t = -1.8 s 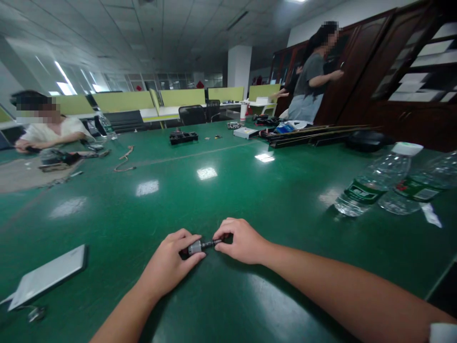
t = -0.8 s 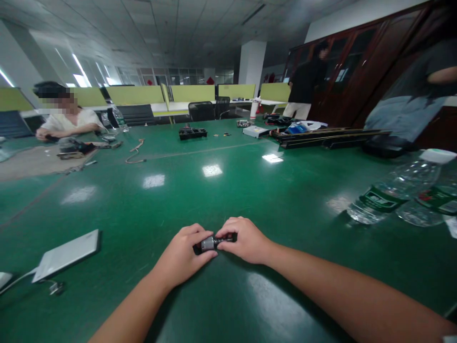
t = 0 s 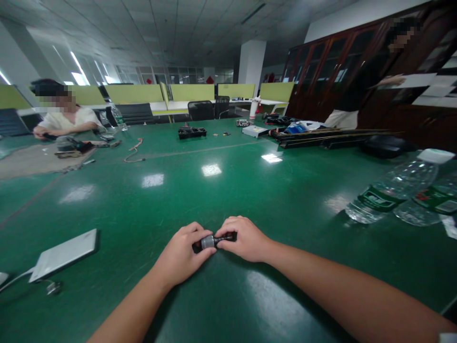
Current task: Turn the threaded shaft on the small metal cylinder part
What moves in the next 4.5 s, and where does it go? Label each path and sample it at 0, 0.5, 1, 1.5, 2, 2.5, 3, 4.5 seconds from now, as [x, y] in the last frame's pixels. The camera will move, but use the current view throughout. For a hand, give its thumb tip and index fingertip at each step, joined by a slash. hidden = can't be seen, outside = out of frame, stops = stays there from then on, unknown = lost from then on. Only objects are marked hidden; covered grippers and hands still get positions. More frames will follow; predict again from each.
right hand: [218, 245]/[214, 240] [219, 244]/[215, 240] [220, 243]/[218, 239] [222, 240]/[221, 237] [225, 236]/[224, 233] [228, 235]/[226, 232] [220, 246]/[216, 241] [221, 245]/[218, 240]

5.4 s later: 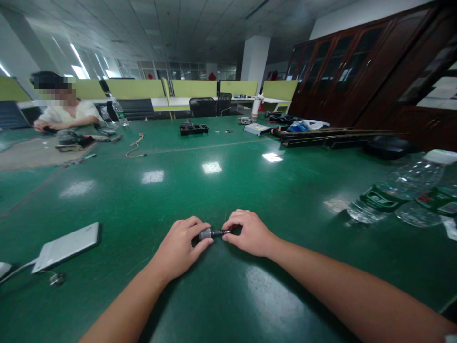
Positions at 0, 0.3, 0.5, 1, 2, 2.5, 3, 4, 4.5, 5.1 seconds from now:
right hand: [224, 237]/[223, 234] [225, 235]/[224, 233] [228, 232]/[226, 229] [230, 229]/[227, 227] [220, 242]/[215, 237] [220, 242]/[215, 237] [222, 242]/[218, 238] [225, 237]/[222, 234] [225, 236]/[223, 233] [232, 230]/[229, 227]

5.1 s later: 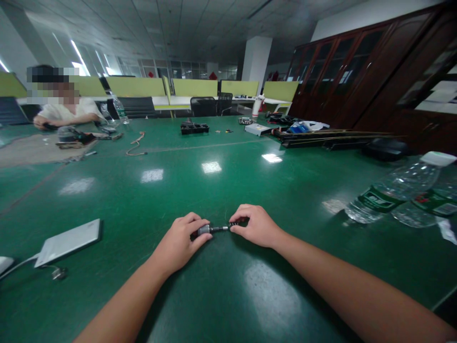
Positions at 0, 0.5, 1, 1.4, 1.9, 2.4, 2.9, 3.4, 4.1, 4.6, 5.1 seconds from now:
left hand: [210, 235]/[213, 226] [211, 238]/[213, 226] [217, 243]/[219, 232] [218, 242]/[218, 234] [218, 242]/[217, 234] [218, 242]/[217, 234] [217, 241]/[217, 234] [216, 242]/[216, 233] [215, 240]/[214, 232] [215, 240]/[214, 233] [218, 242]/[218, 232]
right hand: [233, 228]/[230, 225] [226, 234]/[222, 227] [221, 241]/[217, 234] [221, 241]/[217, 236] [222, 241]/[219, 237] [225, 241]/[222, 236] [224, 240]/[223, 236] [226, 239]/[225, 235] [233, 233]/[232, 230] [235, 235]/[233, 231] [221, 240]/[217, 235]

